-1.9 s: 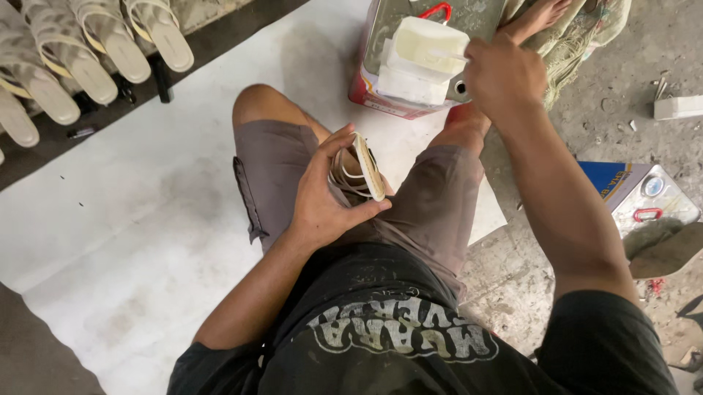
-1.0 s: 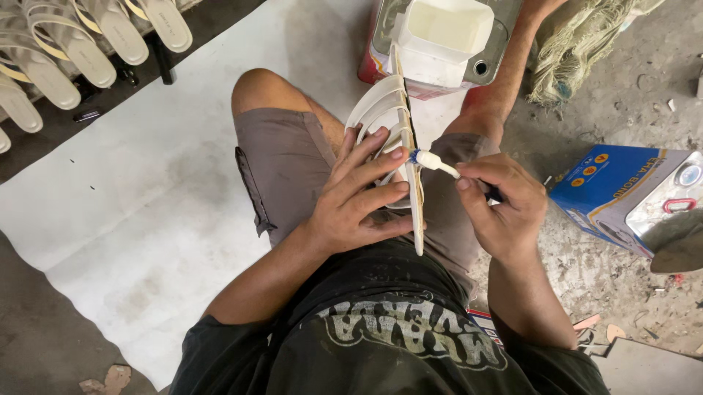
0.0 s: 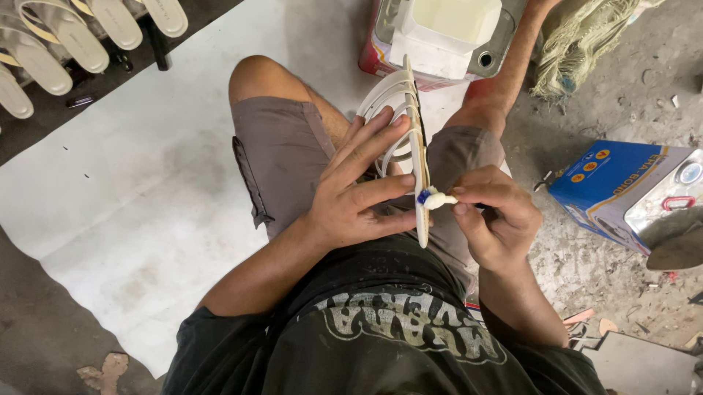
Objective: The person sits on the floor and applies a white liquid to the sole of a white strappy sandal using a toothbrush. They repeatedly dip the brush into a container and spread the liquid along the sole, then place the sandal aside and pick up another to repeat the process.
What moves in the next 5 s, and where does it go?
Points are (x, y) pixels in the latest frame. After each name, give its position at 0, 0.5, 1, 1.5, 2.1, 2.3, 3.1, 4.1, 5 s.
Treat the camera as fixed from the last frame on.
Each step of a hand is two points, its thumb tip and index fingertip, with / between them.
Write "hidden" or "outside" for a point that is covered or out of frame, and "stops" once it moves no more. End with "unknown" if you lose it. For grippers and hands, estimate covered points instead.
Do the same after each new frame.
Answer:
white strappy sandal: (411, 148) (405, 162) (388, 196) (385, 157) (402, 169) (409, 168) (410, 194) (401, 198) (390, 227)
white and blue toothbrush: (457, 201) (452, 202) (481, 19) (473, 147) (446, 183) (451, 182) (470, 159) (456, 191) (462, 117)
left hand: (425, 224)/(413, 177) (415, 224)/(401, 155) (348, 146)/(375, 146) (392, 211)/(373, 132) (412, 228)/(395, 148) (415, 224)/(399, 140) (399, 176)/(420, 106) (376, 141)/(410, 101) (356, 165)/(396, 171)
right hand: (458, 201)/(462, 195) (454, 202)/(460, 195) (491, 21)/(491, 13) (476, 149)/(476, 133) (445, 185)/(452, 177) (451, 184)/(459, 176) (469, 159)/(477, 153) (461, 183)/(467, 177) (475, 122)/(477, 115)

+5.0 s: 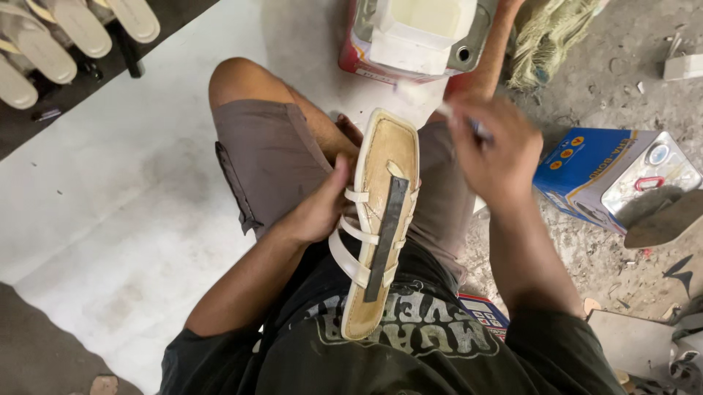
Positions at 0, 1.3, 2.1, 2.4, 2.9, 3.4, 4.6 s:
white strappy sandal: (380, 223) (383, 179) (375, 157) (380, 166) (362, 145) (371, 151) (373, 108)
white and blue toothbrush: (445, 110) (430, 164) (438, 178) (442, 174) (440, 186) (433, 168) (432, 146)
left hand: (343, 163)/(383, 167) (373, 182)/(354, 99) (370, 175)/(328, 96) (375, 188)/(344, 98) (361, 170)/(301, 81) (355, 175)/(310, 83) (342, 153)/(380, 177)
right hand: (458, 114)/(460, 107) (434, 163)/(437, 156) (445, 176)/(448, 170) (446, 167)/(446, 160) (442, 186)/(443, 179) (434, 174)/(437, 166) (433, 149)/(441, 142)

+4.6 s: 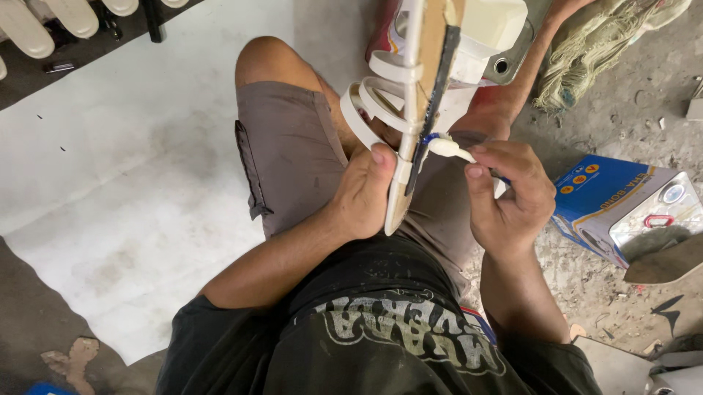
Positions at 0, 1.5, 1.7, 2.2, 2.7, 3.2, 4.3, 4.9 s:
white strappy sandal: (415, 110) (388, 124) (378, 108) (406, 111) (407, 119) (398, 113) (432, 112) (376, 104)
white and blue toothbrush: (470, 158) hidden (532, 46) (456, 159) (462, 170) (464, 181) (530, 171) (506, 20)
left hand: (378, 153)/(408, 182) (369, 143)/(393, 141) (365, 133)/(394, 145) (392, 146)/(417, 145) (399, 157)/(416, 152) (398, 152)/(412, 142) (425, 163)/(423, 124) (385, 137)/(362, 87)
right hand: (471, 161)/(482, 155) (521, 32)/(512, 22) (534, 62)/(530, 50) (461, 167)/(465, 157) (471, 174)/(473, 166) (472, 185)/(476, 176) (485, 145)/(505, 149) (524, 23)/(518, 13)

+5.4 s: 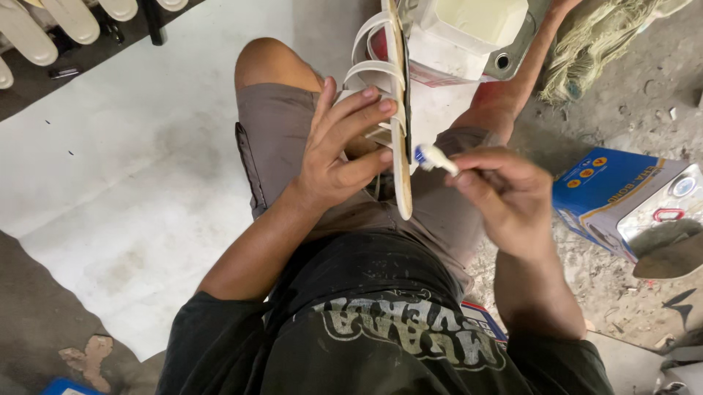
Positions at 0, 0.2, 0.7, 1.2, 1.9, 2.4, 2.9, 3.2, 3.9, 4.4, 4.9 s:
white strappy sandal: (395, 101) (402, 113) (404, 103) (436, 157) (438, 176) (427, 186) (425, 176) (425, 177) (427, 164) (400, 196) (385, 148)
white and blue toothbrush: (454, 169) (444, 164) (451, 189) (474, 146) (480, 156) (482, 153) (480, 161) (479, 155) (477, 179) (484, 150) (490, 125)
left hand: (398, 156)/(388, 152) (404, 159)/(402, 165) (409, 154)/(404, 137) (433, 199)/(435, 138) (432, 201)/(434, 116) (423, 178)/(427, 95) (415, 164)/(415, 88) (418, 166)/(416, 87) (423, 173)/(416, 91) (365, 149)/(398, 142) (370, 155)/(354, 80)
right hand: (463, 172)/(460, 156) (450, 173)/(450, 161) (453, 195)/(457, 186) (482, 161)/(484, 150) (483, 161)/(489, 151) (483, 157)/(490, 147) (486, 160)/(490, 155) (483, 158)/(489, 153) (486, 175)/(490, 169) (525, 31)/(517, 21) (500, 132)/(497, 122)

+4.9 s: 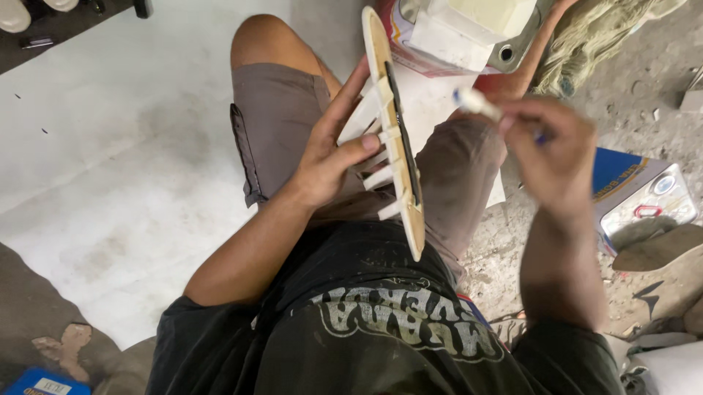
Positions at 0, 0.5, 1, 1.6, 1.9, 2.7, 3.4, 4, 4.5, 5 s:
white strappy sandal: (391, 134) (407, 143) (421, 147) (413, 148) (418, 153) (379, 140) (398, 138) (395, 138) (429, 117) (468, 171)
white and blue toothbrush: (497, 114) (452, 174) (466, 167) (464, 195) (472, 181) hidden (433, 166) (427, 201) (521, 129) (551, 64)
left hand: (376, 140)/(361, 61) (398, 162)/(380, 72) (408, 173)/(393, 84) (399, 157)/(375, 72) (405, 166)/(386, 81) (341, 97)/(381, 105) (376, 109)/(393, 102) (372, 110)/(390, 107) (351, 109)/(391, 97) (409, 190)/(419, 162)
right hand: (507, 122)/(504, 111) (457, 174)/(461, 167) (471, 167)/(474, 160) (467, 190)/(471, 185) (476, 178)/(478, 173) (536, 23)/(537, 27) (437, 168)/(442, 160) (431, 191)/(434, 186) (500, 143)/(483, 139) (524, 123)/(496, 103)

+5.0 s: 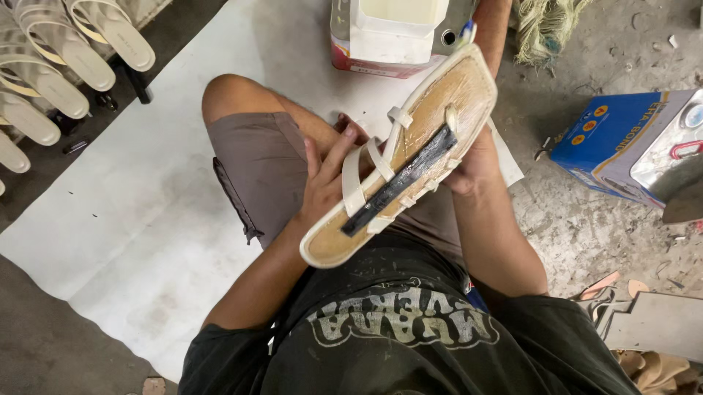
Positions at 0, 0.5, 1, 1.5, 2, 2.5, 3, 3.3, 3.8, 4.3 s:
white strappy sandal: (404, 162) (402, 178) (415, 168) outside outside outside outside outside outside outside
white strappy sandal: (115, 30) (115, 30) (115, 30) (115, 30) (115, 30) (115, 30) (115, 30) (115, 30) (115, 30) outside
white and blue toothbrush: (467, 39) (450, 70) (451, 84) (580, 43) (530, 103) (528, 90) (529, 93) (527, 90) (515, 77) (476, 73)
left hand: (378, 193)/(379, 164) (344, 147)/(354, 120) (362, 179)/(364, 173) (247, 61)/(244, 49) outside unknown
right hand: (460, 102)/(432, 90) (416, 132)/(444, 107) (411, 158)/(446, 127) (539, 42)/(548, 54) (531, 90)/(524, 93) (525, 83)/(517, 86) (525, 86)/(520, 86) (523, 82)/(516, 83) (518, 71)/(512, 59) (450, 68)/(455, 80)

